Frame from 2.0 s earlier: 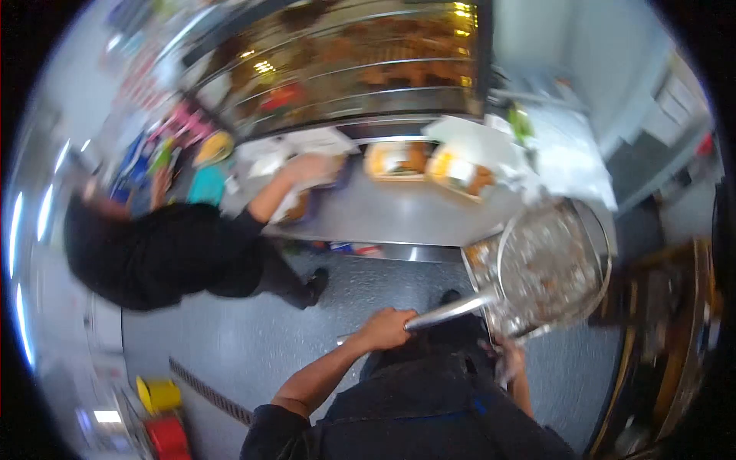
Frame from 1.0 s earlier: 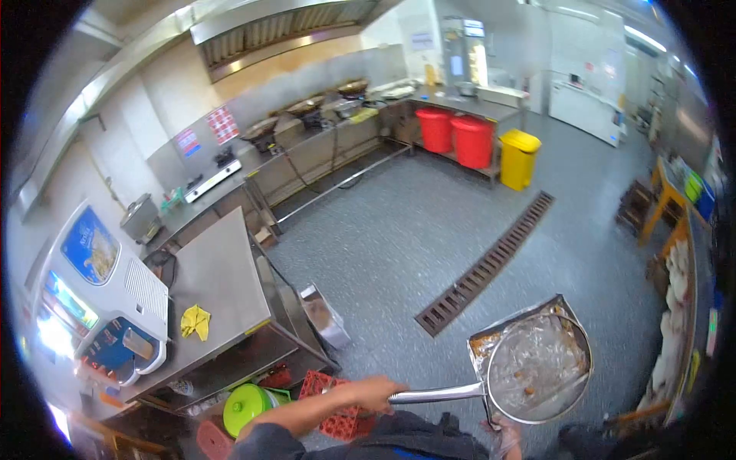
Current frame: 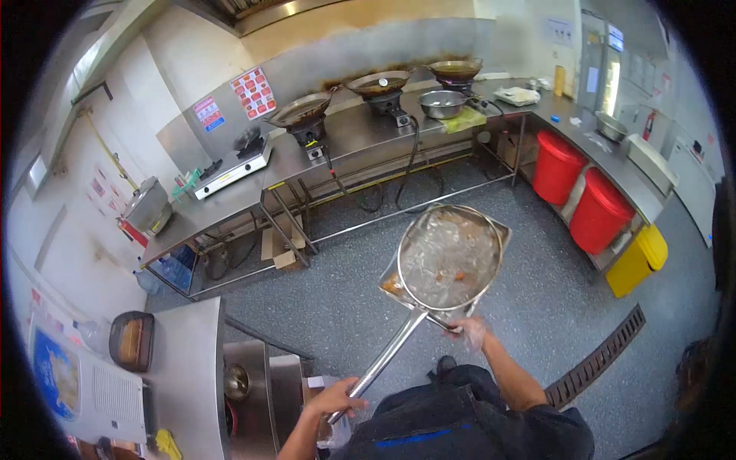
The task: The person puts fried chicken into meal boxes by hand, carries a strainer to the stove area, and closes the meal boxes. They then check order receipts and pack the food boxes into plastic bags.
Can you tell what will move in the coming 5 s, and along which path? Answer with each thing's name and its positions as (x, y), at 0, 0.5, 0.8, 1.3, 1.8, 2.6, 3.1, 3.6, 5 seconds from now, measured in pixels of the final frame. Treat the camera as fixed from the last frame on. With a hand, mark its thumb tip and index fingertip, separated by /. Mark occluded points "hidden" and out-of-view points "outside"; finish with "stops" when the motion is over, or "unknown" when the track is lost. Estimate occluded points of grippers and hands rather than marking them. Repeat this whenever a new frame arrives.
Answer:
long-handled wire mesh strainer: (444, 267) (370, 150) (360, 135) (356, 132) (358, 125) stops
lined rectangular metal tray: (444, 264) (373, 153) (367, 138) (369, 120) stops
dial probe thermometer: (383, 83) (383, 83) (383, 83) (383, 83) (383, 83) (382, 82) (410, 62) (453, 69) hidden
clear plastic glove: (469, 332) (396, 170) (383, 150) (433, 153) (488, 167) (497, 171) (506, 162) (535, 185) (453, 195)
left hand: (368, 405)/(366, 390) (351, 210)/(342, 207) (354, 163)/(346, 164) (374, 157)/(366, 162) (380, 90)/(376, 89) (382, 79)/(381, 76) (410, 58)/(410, 56) (453, 66)/(453, 64) (470, 172)/(462, 184)
right hand: (451, 324)/(448, 323) (384, 168)/(384, 172) (374, 147)/(373, 150) (426, 148)/(424, 151) (484, 160)/(483, 164) (488, 171)/(491, 173) (500, 157)/(499, 161) (529, 182)/(529, 185) (433, 207)/(429, 223)

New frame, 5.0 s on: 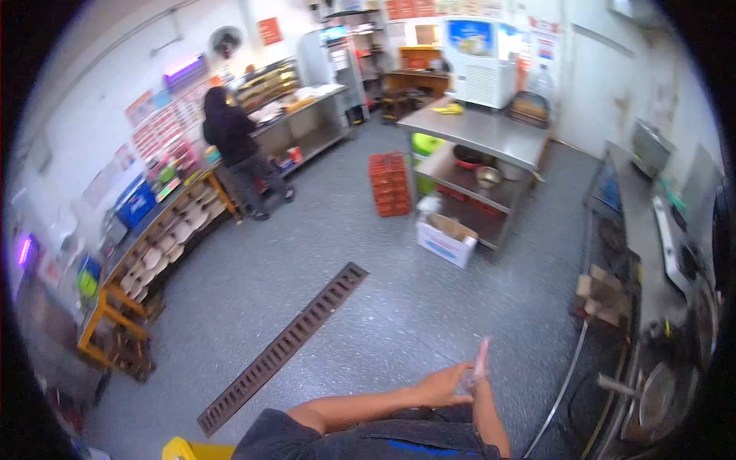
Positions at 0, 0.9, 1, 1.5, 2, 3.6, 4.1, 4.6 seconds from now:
clear plastic glove: (476, 370) (293, 222) (273, 241) (236, 201) (213, 175) hidden hidden hidden
left hand: (469, 395)/(470, 367) (287, 235)/(277, 237) (269, 244)/(256, 251) (250, 228)/(247, 231) (211, 176)/(210, 178) (153, 232)/(154, 232) (176, 214)/(177, 215) (218, 188)/(219, 190)
right hand: (489, 344)/(486, 348) (295, 224)/(293, 229) (289, 188)/(288, 198) (310, 172)/(312, 177) (216, 169)/(219, 171) (174, 179)/(177, 177) (199, 251)/(200, 253) (237, 212)/(240, 214)

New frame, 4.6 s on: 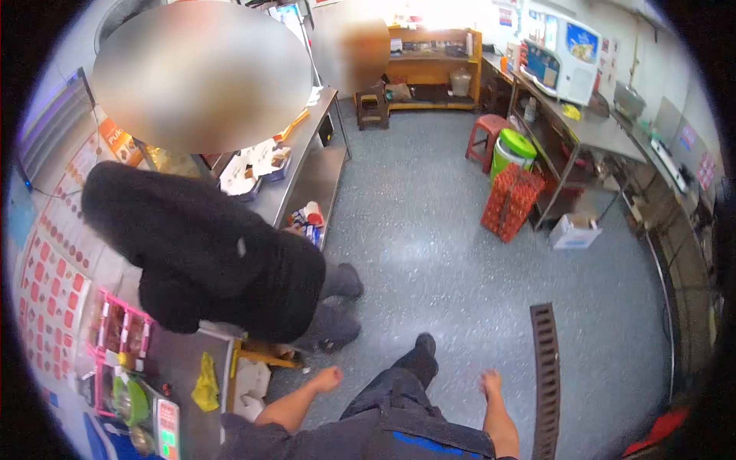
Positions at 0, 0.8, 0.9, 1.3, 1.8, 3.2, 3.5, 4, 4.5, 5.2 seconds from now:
long printed order receipt: hidden (185, 95) (185, 95) (177, 105) (222, 68) (312, 105) (314, 99) (313, 101) stops
left hand: (338, 379)/(340, 377) (295, 155)/(297, 159) (279, 152)/(281, 157) (171, 106)/(169, 120) (223, 73)/(220, 75) (319, 107)/(313, 111) (320, 106)/(313, 109) (321, 105)/(312, 108) (302, 110)/(297, 109) (296, 103)/(295, 103)
right hand: (482, 379)/(481, 376) (474, 154)/(475, 157) (467, 147)/(468, 149) (384, 133)/(383, 135) (360, 123)/(362, 126) (304, 102)/(299, 99) (311, 101)/(305, 97) (314, 104)/(303, 100) (317, 105)/(310, 105) (316, 108)/(309, 108)

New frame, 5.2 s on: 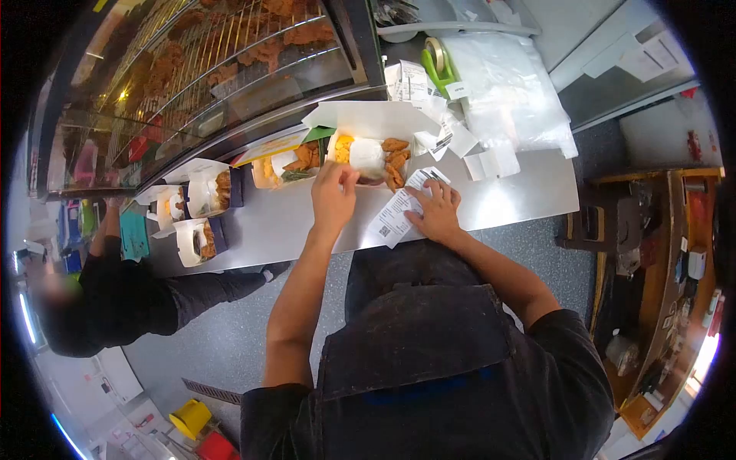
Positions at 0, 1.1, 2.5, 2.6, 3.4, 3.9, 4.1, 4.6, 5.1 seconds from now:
long printed order receipt: (407, 207) hidden (427, 170) stops
white and yellow meal box: (368, 155) (396, 177) (404, 186) (404, 185) (410, 192) (411, 188) (410, 187) (407, 192) (412, 195)
left hand: (353, 176)/(350, 173) (407, 208)/(408, 204) (361, 160)/(356, 148) (360, 159)/(355, 146) (365, 178)/(369, 169) (372, 202)/(378, 193) (392, 227)/(393, 218) (385, 202)/(365, 184) (379, 184)/(369, 192)
right hand: (410, 215)/(410, 190) (424, 216)/(444, 174) (455, 193)/(459, 204) (452, 193)/(456, 204) (442, 214)/(454, 204) (451, 192)/(460, 183) (486, 159)/(486, 152) (436, 179)/(439, 160) (442, 164)/(447, 170)

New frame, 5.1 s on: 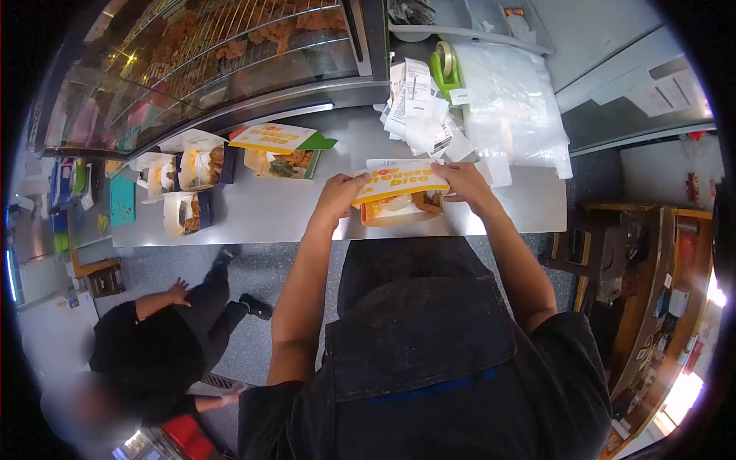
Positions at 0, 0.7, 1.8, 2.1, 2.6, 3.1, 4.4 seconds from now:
white and yellow meal box: (281, 153) (281, 153) (281, 153) (281, 153) (281, 153) (281, 153) (287, 178)
left hand: (369, 177)/(358, 184) (370, 199)/(351, 180) (387, 236)/(405, 185) (387, 226)/(406, 189) (379, 221)/(401, 200) (374, 232)/(395, 210) (251, 161)/(260, 150)
right hand: (434, 166)/(438, 173) (435, 193)/(440, 186) (445, 219)/(423, 195) (443, 220)/(423, 197) (433, 222)/(425, 203) (440, 227)/(433, 215) (285, 184)/(283, 171)

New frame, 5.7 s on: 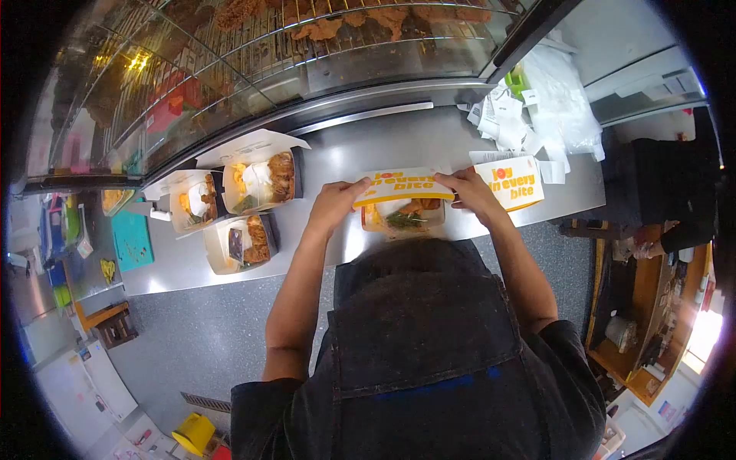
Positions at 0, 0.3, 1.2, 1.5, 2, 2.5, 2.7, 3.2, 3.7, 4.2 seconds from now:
white and yellow meal box: (403, 200) (404, 200) (405, 198) (406, 200) (409, 200) (415, 197) (431, 189) (457, 153) (509, 147) (509, 147)
small white paper slip: (553, 170) (553, 170) (553, 170) (553, 170) (553, 170) (553, 170) (553, 170) (586, 163) (597, 148) (568, 193)
left hand: (367, 182)/(358, 193) (360, 187)/(357, 193) (391, 236)/(405, 192) (390, 235)/(405, 205) (381, 241)/(399, 214) (380, 232)/(390, 217) (416, 219)/(410, 200) (467, 165)/(450, 156) (601, 143)/(594, 134) (569, 182)/(567, 177)
right hand: (437, 178)/(446, 184) (438, 185)/(445, 186) (417, 222)/(412, 191) (425, 235)/(414, 211) (431, 234)/(420, 214) (440, 229)/(430, 214) (496, 199)/(492, 193) (587, 169)/(591, 163) (615, 169)/(617, 155) (579, 194)/(581, 187)

